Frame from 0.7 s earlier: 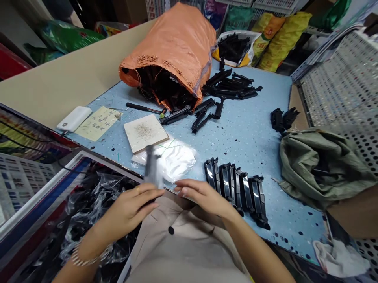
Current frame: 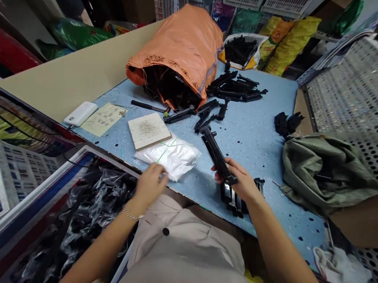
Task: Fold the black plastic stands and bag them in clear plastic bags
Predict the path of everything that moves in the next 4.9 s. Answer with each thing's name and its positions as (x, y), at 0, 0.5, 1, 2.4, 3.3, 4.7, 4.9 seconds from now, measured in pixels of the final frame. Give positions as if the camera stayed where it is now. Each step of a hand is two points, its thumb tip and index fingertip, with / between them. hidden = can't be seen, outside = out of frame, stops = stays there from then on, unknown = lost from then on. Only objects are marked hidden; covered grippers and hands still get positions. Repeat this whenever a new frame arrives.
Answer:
black plastic stand: (217, 156) (213, 154) (200, 149) (207, 170) (203, 180) hidden hidden
black plastic stand: (227, 193) (227, 193) (227, 193) (227, 193) (227, 193) (214, 184) (207, 175)
clear plastic bag: hidden (186, 160) (178, 166) (176, 162) (177, 168) hidden hidden
left hand: (166, 175)/(165, 174) (189, 169)/(184, 162) (186, 160)/(181, 161) (178, 154)/(178, 153) (180, 158)/(180, 158) unknown
right hand: (224, 164)/(217, 163) (209, 164)/(204, 167) (195, 164)/(192, 164) (212, 186)/(199, 188) (208, 194)/(195, 198) (225, 174)/(216, 171) (220, 177)/(216, 173)

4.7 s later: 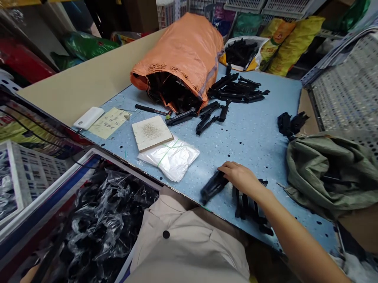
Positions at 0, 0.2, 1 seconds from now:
black plastic stand: (215, 186) (208, 177) (224, 155)
right hand: (227, 176)/(217, 173) (221, 179)/(217, 174) (217, 168)/(213, 167)

